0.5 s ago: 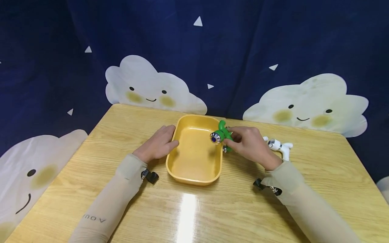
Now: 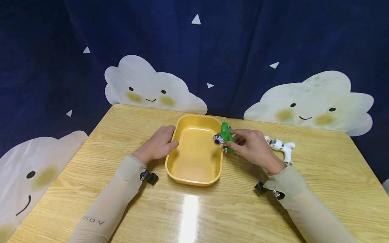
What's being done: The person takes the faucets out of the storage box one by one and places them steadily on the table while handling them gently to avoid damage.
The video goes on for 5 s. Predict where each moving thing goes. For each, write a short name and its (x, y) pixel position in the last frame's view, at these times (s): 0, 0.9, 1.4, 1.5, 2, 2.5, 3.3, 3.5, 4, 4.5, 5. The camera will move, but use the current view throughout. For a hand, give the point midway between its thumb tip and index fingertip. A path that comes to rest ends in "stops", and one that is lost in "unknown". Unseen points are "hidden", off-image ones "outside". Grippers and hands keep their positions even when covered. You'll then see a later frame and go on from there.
green plastic faucet: (225, 136) (229, 140) (231, 141) (231, 141) (233, 142) (234, 143) (235, 144) (236, 146) (236, 148) (236, 151) (236, 154)
right hand: (229, 138) (234, 142) (235, 143) (235, 144) (237, 145) (239, 146) (240, 148) (241, 149) (241, 154) (241, 157) (241, 159)

